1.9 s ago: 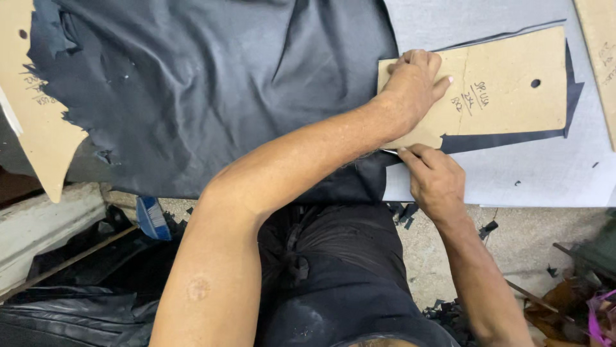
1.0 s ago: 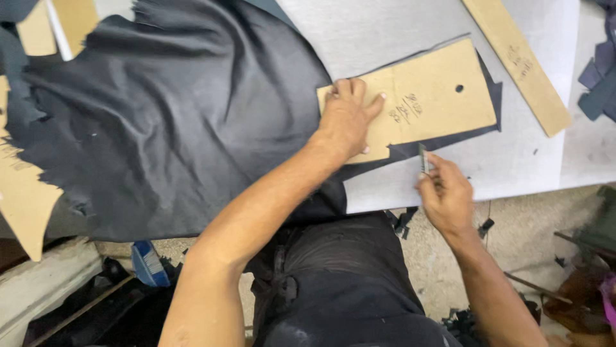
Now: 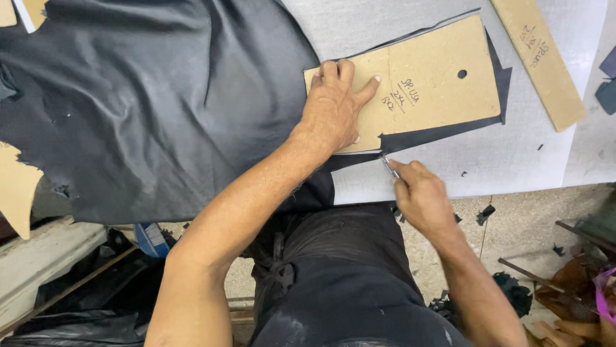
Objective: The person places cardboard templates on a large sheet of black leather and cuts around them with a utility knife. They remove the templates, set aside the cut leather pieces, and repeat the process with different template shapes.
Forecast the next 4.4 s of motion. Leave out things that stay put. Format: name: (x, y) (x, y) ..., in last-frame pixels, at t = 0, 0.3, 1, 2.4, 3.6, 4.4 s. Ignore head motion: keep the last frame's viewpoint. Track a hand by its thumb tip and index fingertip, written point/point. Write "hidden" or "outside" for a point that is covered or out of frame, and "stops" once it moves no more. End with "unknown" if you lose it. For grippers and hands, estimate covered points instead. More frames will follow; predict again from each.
metal utility knife: (392, 169) (396, 135) (518, 120) (503, 41) (410, 135) (405, 161)
large black leather hide: (159, 111) (159, 111) (159, 111) (159, 111) (193, 140) (186, 128)
cut black leather panel: hidden hidden hidden (432, 99) outside outside
left hand: (356, 139)/(375, 78) (353, 141)/(375, 78) (344, 144)/(368, 84) (333, 72)/(328, 56) (187, 196)/(198, 205) (210, 202)/(217, 212)
right hand: (397, 180)/(390, 163) (418, 144)/(400, 133) (497, 123)/(476, 112) (496, 39)/(505, 47) (421, 143)/(420, 125) (410, 171)/(402, 158)

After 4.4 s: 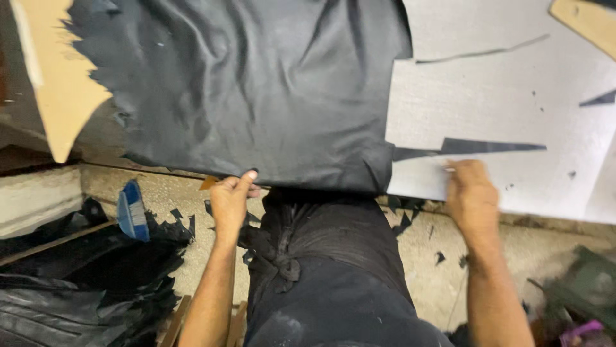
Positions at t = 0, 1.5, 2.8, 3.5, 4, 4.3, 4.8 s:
metal utility knife: (452, 170) (275, 50) (493, 163) (492, 164) (503, 110) (560, 141) (579, 242)
large black leather hide: (250, 96) (306, 70) (305, 90) (374, 91) (384, 82) (372, 105) (382, 104)
left hand: (253, 173)/(254, 186) (286, 146)/(274, 145) (171, 69)/(149, 64) (359, 120)/(344, 72) (383, 122)/(383, 70) (414, 138)/(421, 86) (430, 163)/(447, 113)
right hand: (455, 179)/(450, 166) (281, 47)/(276, 18) (490, 156)/(492, 148) (501, 161)/(503, 158) (505, 113)/(513, 118) (556, 138)/(564, 149) (568, 228)/(574, 231)

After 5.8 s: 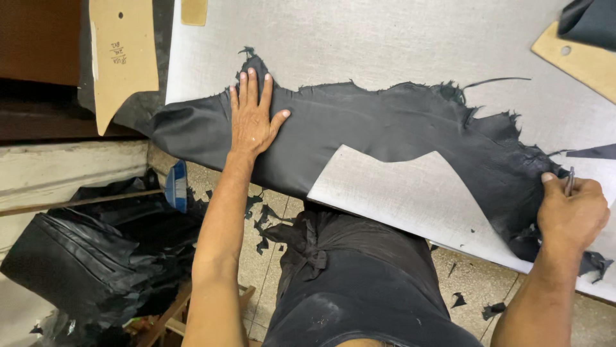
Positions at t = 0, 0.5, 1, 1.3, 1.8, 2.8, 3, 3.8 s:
metal utility knife: (570, 181) (543, 174) (516, 166) (519, 157) hidden hidden hidden (538, 164)
large black leather hide: (332, 125) (370, 144) (341, 150) (330, 154) (287, 249) (369, 147) (364, 145) (352, 146)
left hand: (290, 111)/(267, 76) (327, 140)/(317, 97) (233, 131)/(218, 105) (188, 136)/(177, 130) unknown
right hand: (546, 184)/(563, 188) (546, 173)/(569, 179) (500, 175)/(534, 161) (494, 164)/(522, 153) outside unknown

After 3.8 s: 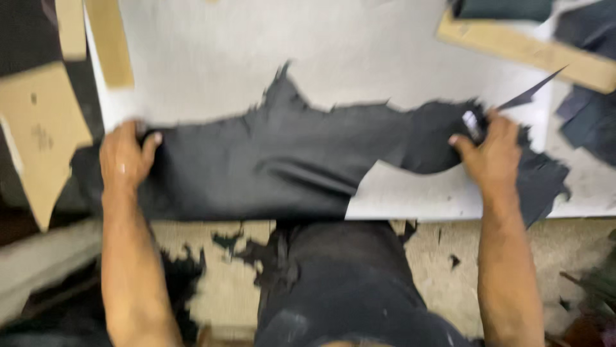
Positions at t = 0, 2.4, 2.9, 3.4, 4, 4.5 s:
metal utility knife: (472, 125) hidden (521, 176) (511, 184) (527, 198) (538, 140)
large black leather hide: (313, 159) (299, 95) (263, 110) (282, 123) (268, 122) (242, 127)
left hand: (161, 134)/(140, 126) (119, 172)/(110, 179) (77, 169)/(62, 174) (161, 149)/(118, 147) (455, 179)/(450, 135) (347, 132)/(332, 93)

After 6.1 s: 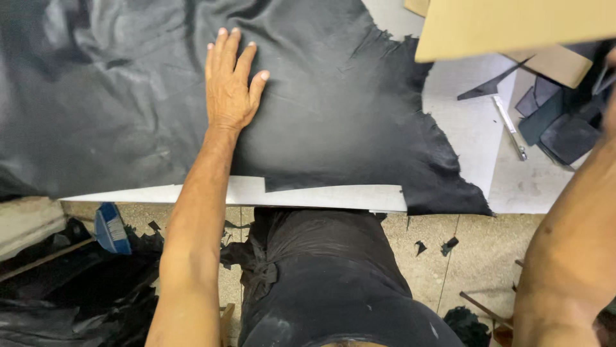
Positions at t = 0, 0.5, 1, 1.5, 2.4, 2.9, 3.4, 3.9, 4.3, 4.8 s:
wide cardboard template with a hole and notch: (510, 24) (365, 136) (342, 142) stops
metal utility knife: (510, 127) (510, 127) (510, 127) (510, 127) (499, 96) (276, 103) (279, 105) (447, 93) (423, 109) (424, 118)
left hand: (268, 71)/(251, 41) (273, 190)/(269, 171) (269, 189)/(268, 173) (266, 190)/(267, 174) (336, 181)/(329, 149) (348, 167)/(324, 128) (343, 165)/(320, 130) (335, 171)/(318, 128) (405, 165)/(410, 108) (401, 152)/(410, 104)
right hand: outside (398, 165)/(390, 156) (406, 183)/(410, 167) (407, 172)/(412, 160) (497, 112)/(500, 102) (309, 107)/(289, 95) (314, 117)/(289, 94) (468, 101)/(447, 88) (425, 125)/(426, 105) (426, 133)/(424, 115)

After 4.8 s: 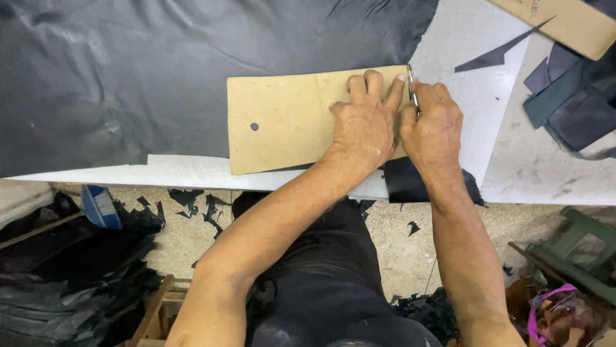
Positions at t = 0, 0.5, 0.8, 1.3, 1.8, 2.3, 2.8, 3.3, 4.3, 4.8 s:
metal utility knife: (413, 92) (422, 182) (305, 170) (261, 114) (249, 96) (266, 192) (299, 169) (359, 166) (463, 155) (418, 154)
left hand: (388, 131)/(400, 74) (380, 141)/(398, 84) (314, 90)/(321, 80) (278, 127)/(315, 102) (286, 118)/(323, 93) (308, 126)/(332, 100) (285, 138)/(324, 118) (256, 130)/(316, 120) (358, 139)/(383, 96) (347, 142)/(353, 87)
right hand: (417, 109)/(415, 88) (421, 193)/(428, 176) (304, 181)/(314, 163) (263, 130)/(275, 112) (257, 106)/(263, 89) (281, 204)/(276, 191) (325, 179)/(307, 162) (377, 185)/(372, 171) (460, 169)/(442, 148) (404, 160)/(420, 142)

